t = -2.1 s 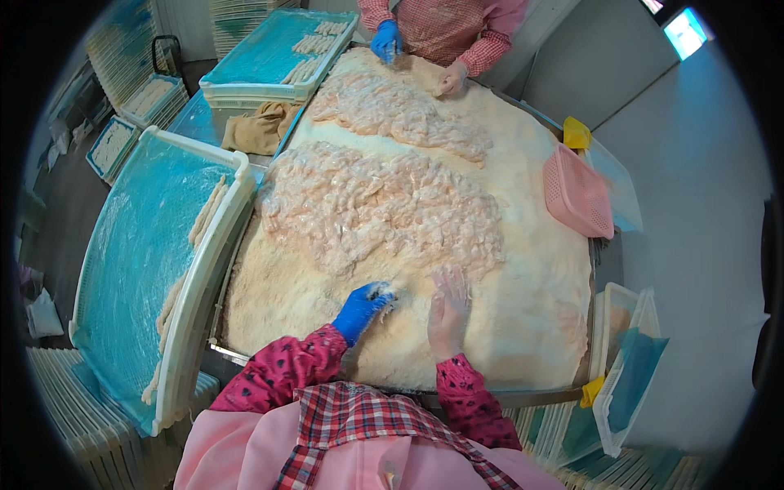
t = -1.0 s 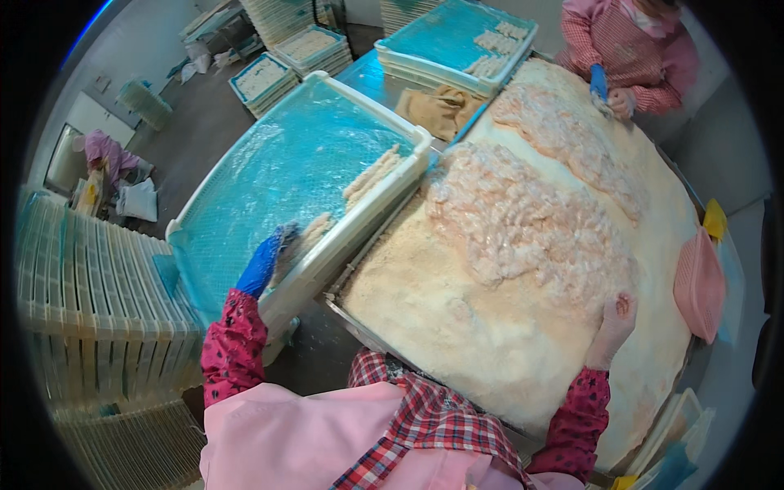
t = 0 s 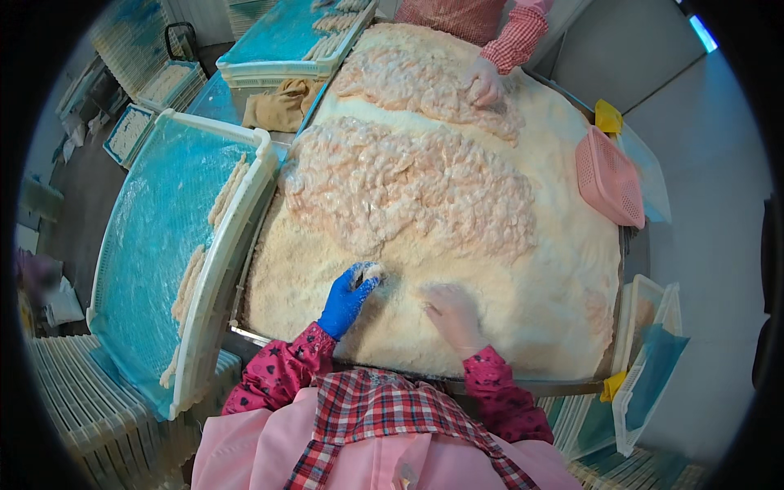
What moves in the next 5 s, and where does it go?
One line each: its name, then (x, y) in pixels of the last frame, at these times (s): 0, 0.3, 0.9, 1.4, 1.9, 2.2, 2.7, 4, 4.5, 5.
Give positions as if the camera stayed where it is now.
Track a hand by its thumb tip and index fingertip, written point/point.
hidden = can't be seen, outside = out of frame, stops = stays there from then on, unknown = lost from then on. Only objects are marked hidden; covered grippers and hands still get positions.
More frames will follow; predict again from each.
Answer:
chicken strip: (371, 272) (381, 275) (396, 300) (370, 296) (213, 177) (219, 186) stops
chicken strip: hidden hidden hidden hidden (489, 220) (428, 292) (427, 296) (367, 259) (353, 267) (345, 267)
left hand: (373, 280)/(377, 268) (365, 269)/(384, 254) (381, 280)/(396, 270) (355, 274)/(382, 265) (201, 160)/(206, 159) (294, 196)/(296, 170) (418, 307)/(432, 296) (367, 273)/(373, 258) (349, 280)/(357, 262) (348, 281)/(351, 261)
right hand: (431, 306)/(425, 292) (404, 302)/(404, 286) (370, 316)/(358, 277) (450, 243)/(469, 222) (475, 227)/(481, 218) (465, 306)/(462, 286) (451, 246)/(451, 237) (476, 302)/(479, 285) (444, 321)/(442, 305) (426, 310)/(434, 276)

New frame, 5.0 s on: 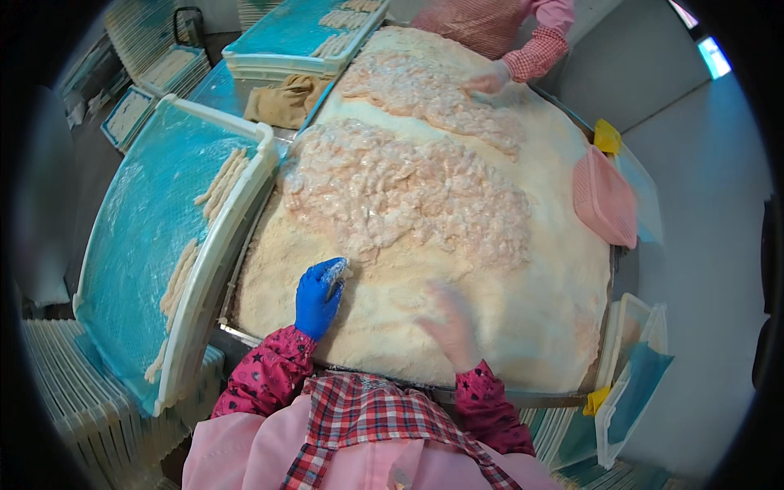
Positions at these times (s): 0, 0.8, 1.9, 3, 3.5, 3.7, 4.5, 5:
chicken strip: (341, 269) (392, 295) (400, 285) (210, 158) (216, 167) stops
chicken strip: hidden hidden hidden (468, 246) (406, 295) (412, 284) (426, 284) (386, 300)
left hand: (343, 284)/(348, 264) (378, 313)/(388, 291) (398, 292)/(412, 248) (204, 139)/(223, 139) (371, 317)/(384, 283) (420, 300)/(418, 275) (415, 297)/(419, 276) (387, 291)/(398, 273)
right hand: (419, 318)/(431, 284) (416, 310)/(409, 292) (382, 345)/(407, 265) (454, 258)/(458, 246) (419, 311)/(441, 278) (424, 314)/(446, 284) (463, 300)/(467, 277) (393, 312)/(401, 262)

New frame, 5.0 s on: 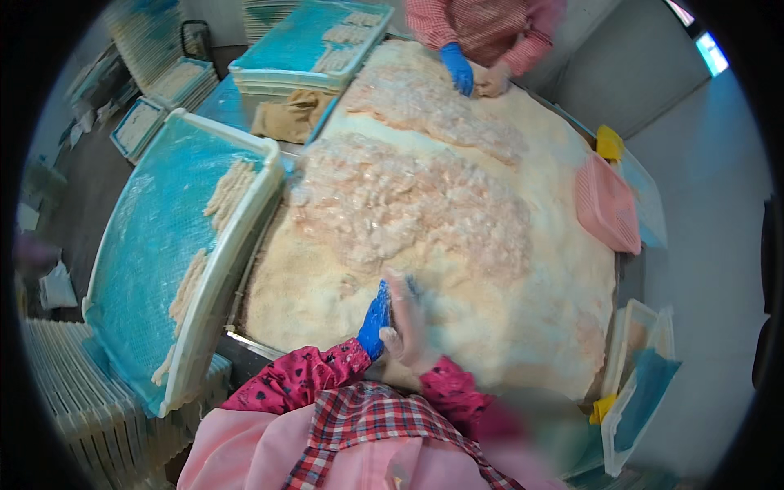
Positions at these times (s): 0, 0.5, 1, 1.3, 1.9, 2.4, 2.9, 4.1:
chicken strip: (391, 312) (182, 237) (191, 259) stops
chicken strip: hidden (488, 281) (376, 289) (371, 299) (361, 281) (373, 288) (378, 329) (402, 334)
left hand: (393, 304)/(404, 287) (176, 232)/(179, 223) (365, 303)/(371, 281) (351, 305)/(367, 290) (362, 284)/(367, 274) (374, 298)/(374, 279) (381, 308)/(397, 307) (393, 312)/(415, 301)
right hand: (397, 324)/(406, 275) (472, 289)/(473, 278) (409, 318)/(409, 302) (430, 326)/(429, 310) (450, 330)/(450, 313) (432, 310)/(436, 291) (439, 316)/(438, 300) (393, 317)/(391, 278)

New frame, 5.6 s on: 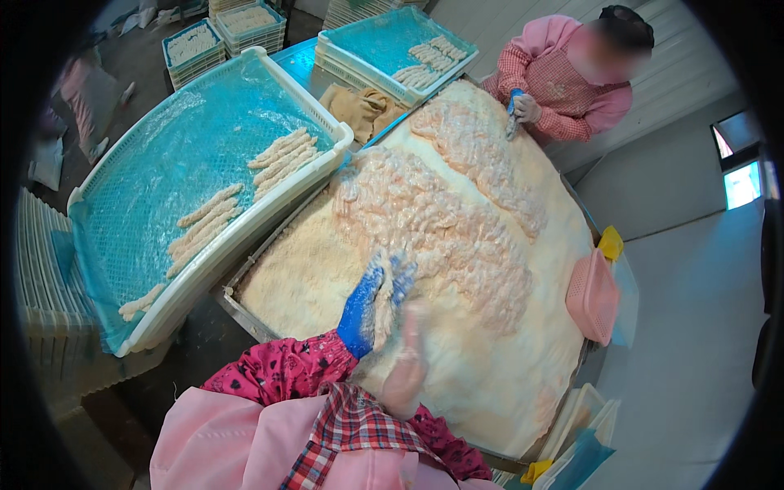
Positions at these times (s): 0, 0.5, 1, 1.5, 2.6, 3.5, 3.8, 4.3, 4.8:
chicken strip: (383, 300) (411, 318) (399, 332) (419, 322) (143, 293) stops
chicken strip: hidden hidden hidden hidden (448, 218) (416, 341) (403, 333) (379, 310) (378, 296)
left hand: (379, 270)/(389, 249) (406, 327)/(421, 276) (404, 322)/(414, 294) (415, 358)/(426, 294) (135, 268)/(151, 268) (313, 324)/(326, 285) (380, 348)/(404, 331) (374, 320)/(382, 308) (370, 312)/(385, 296)
right hand: (402, 341)/(410, 307) (394, 357)/(423, 299) (422, 350)/(441, 309) (403, 370)/(426, 307) (454, 224)/(458, 217) (422, 342)/(422, 323) (420, 334)/(434, 311) (432, 335)/(440, 327) (471, 323)/(479, 316)

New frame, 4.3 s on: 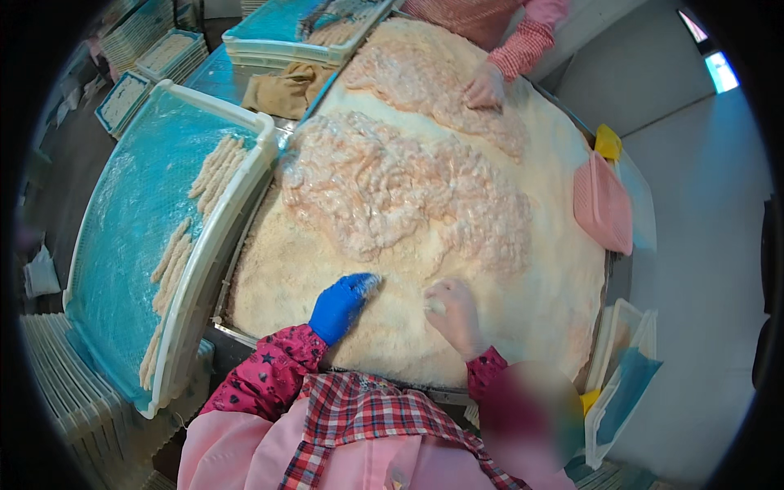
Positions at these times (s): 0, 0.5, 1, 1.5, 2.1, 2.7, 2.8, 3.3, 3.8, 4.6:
chicken strip: (372, 285) (367, 272) (422, 280) (408, 286) (406, 305) (397, 284) (381, 291) (175, 138) (190, 176) (190, 176)
chicken strip: hidden hidden hidden hidden hidden hidden hidden (519, 191) (448, 265) (417, 290)
left hand: (371, 296)/(377, 281) (364, 289)/(374, 268) (409, 296)/(417, 269) (391, 305)/(397, 285) (395, 281)/(414, 279) (383, 281)/(394, 264) (368, 264)/(394, 262) (169, 127)/(176, 122) (251, 154)/(256, 132) (402, 306)/(411, 287)
right hand: (438, 296)/(443, 285) (474, 273)/(481, 264) (438, 291)/(447, 276) (416, 306)/(423, 290) (432, 294)/(441, 268) (394, 294)/(411, 247) (424, 254)/(442, 219) (520, 201)/(520, 195) (460, 284)/(460, 261) (474, 315)/(489, 303)

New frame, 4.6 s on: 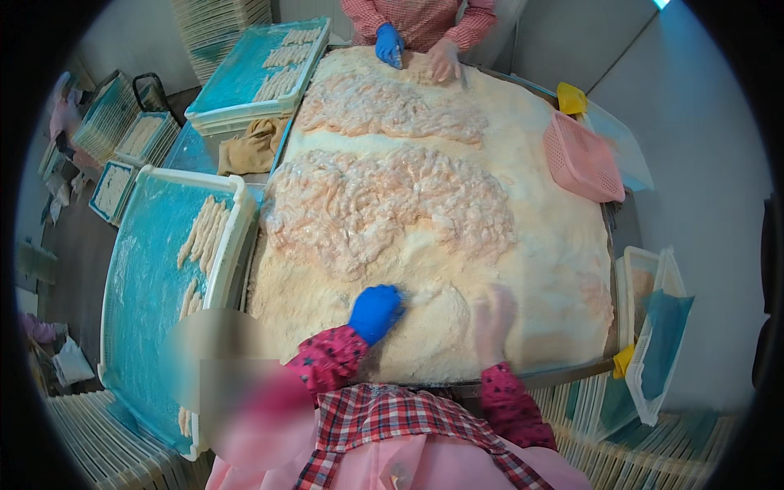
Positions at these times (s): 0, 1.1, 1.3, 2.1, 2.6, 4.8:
chicken strip: (414, 294) (376, 306) (339, 297) (175, 325) (175, 334) (175, 334)
chicken strip: hidden hidden hidden (538, 231) (384, 300) (394, 288)
left hand: (406, 313)/(410, 293) (364, 281)/(384, 273) (308, 273)/(332, 259) (166, 317)/(169, 305) (366, 321)/(371, 297) (370, 276)/(384, 257)
right hand: (476, 303)/(487, 288) (423, 271)/(433, 239) (487, 241)/(488, 239) (509, 238)/(512, 231) (414, 312)/(412, 293) (397, 302)/(394, 290)

